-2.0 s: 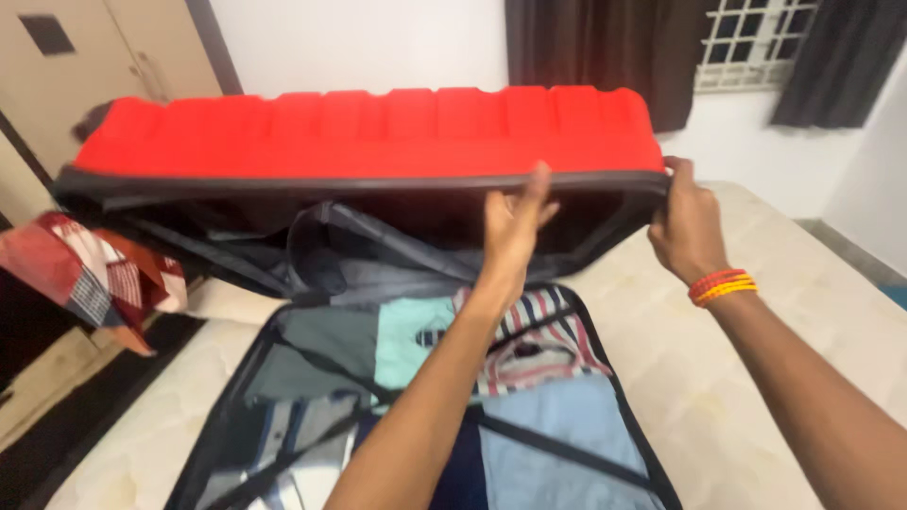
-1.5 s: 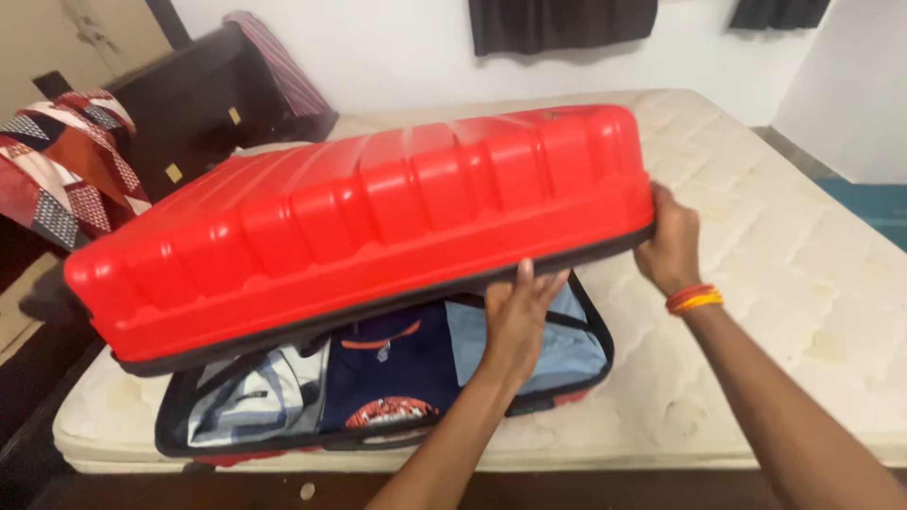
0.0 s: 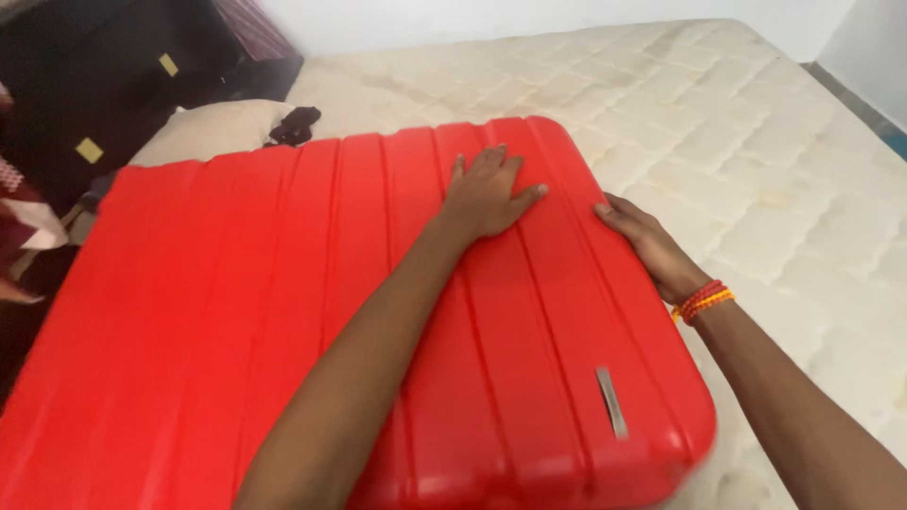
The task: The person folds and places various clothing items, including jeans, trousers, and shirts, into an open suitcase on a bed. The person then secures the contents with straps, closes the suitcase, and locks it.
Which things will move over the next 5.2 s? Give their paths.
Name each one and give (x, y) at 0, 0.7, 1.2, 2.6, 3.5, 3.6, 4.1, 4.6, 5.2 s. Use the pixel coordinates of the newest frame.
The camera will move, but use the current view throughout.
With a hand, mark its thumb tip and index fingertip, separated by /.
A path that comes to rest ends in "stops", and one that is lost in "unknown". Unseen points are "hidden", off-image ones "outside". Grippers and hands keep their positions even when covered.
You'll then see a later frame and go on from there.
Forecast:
red hard-shell suitcase: (354, 326) (369, 253) (377, 252) (376, 253) (379, 247) (382, 247) (393, 259) (381, 325) (336, 383)
left hand: (541, 191)/(514, 159) (496, 136)/(490, 153) (497, 134)/(488, 144) (490, 140)/(480, 155) (551, 164)/(536, 164) (551, 163)/(534, 167) (577, 184)/(562, 173) (634, 300)/(607, 287) (634, 508)/(683, 432)
right hand: (598, 204)/(587, 199) (503, 177)/(516, 188) (485, 193)/(491, 194) (553, 184)/(546, 195) (551, 198)/(546, 196) (581, 203)/(552, 197) (602, 291)/(577, 273) (628, 350)/(613, 336) (682, 458)/(656, 429)

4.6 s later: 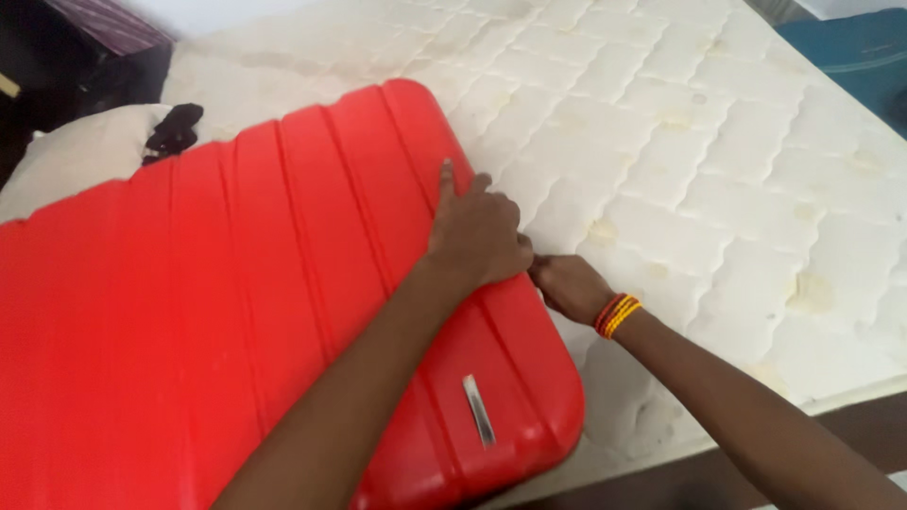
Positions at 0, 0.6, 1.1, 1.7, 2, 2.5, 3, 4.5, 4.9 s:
red hard-shell suitcase: (276, 319) (224, 390) (217, 415) (212, 414) (184, 430) (219, 366) (149, 331) (194, 232) (199, 231)
left hand: (522, 245)/(500, 235) (538, 447)/(572, 369) (535, 432)/(579, 358) (423, 474)/(398, 370) (188, 506)/(155, 420) outside outside (112, 246)/(130, 239) (108, 254)/(108, 239)
right hand: (546, 290)/(530, 279) (599, 384)/(573, 363) outside/(533, 482) outside/(471, 509) outside (17, 509)/(10, 413) outside outside outside

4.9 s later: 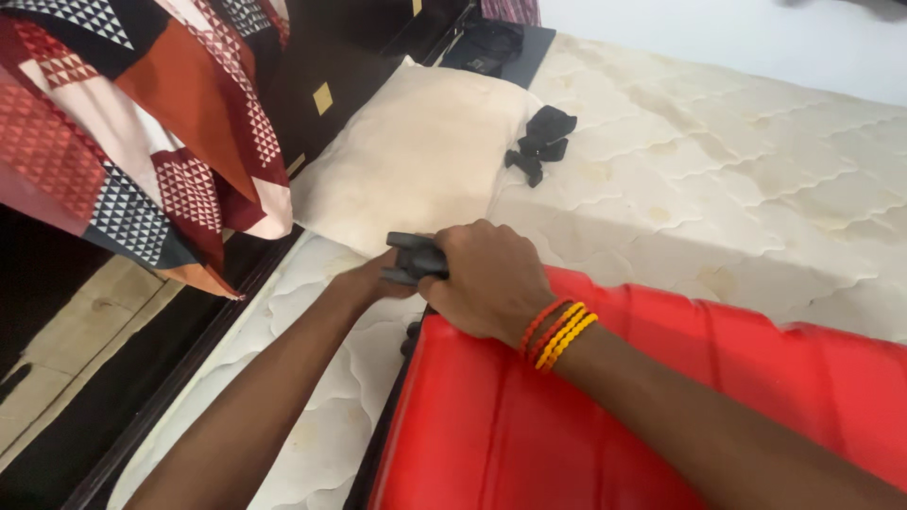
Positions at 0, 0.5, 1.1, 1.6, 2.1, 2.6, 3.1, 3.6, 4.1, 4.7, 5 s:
red hard-shell suitcase: (652, 411) (605, 472) outside outside outside hidden hidden hidden hidden hidden hidden
left hand: (427, 276)/(439, 260) (324, 377)/(368, 362) outside outside outside outside outside outside outside outside outside
right hand: (432, 285)/(438, 271) (421, 277)/(445, 251) outside/(410, 401) unknown

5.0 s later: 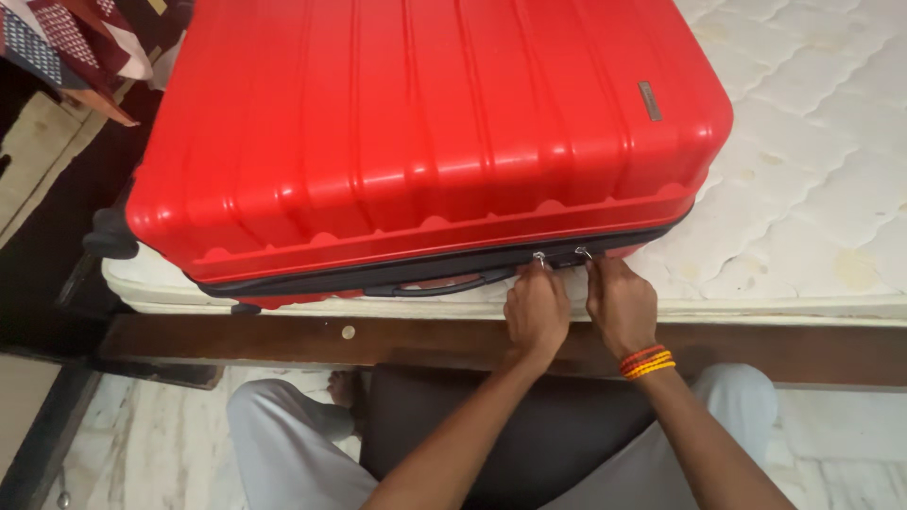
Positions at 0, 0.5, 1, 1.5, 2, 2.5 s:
left hand: (555, 275)/(549, 274) (573, 289)/(569, 281) (565, 303)/(567, 280) (557, 268)/(564, 263) (323, 62)/(424, 11) (318, 71)/(389, 38)
right hand: (590, 266)/(595, 266) (584, 275)/(590, 279) (584, 288)/(585, 280) (607, 265)/(601, 255) (885, 7)/outside (723, 23)/(623, 16)

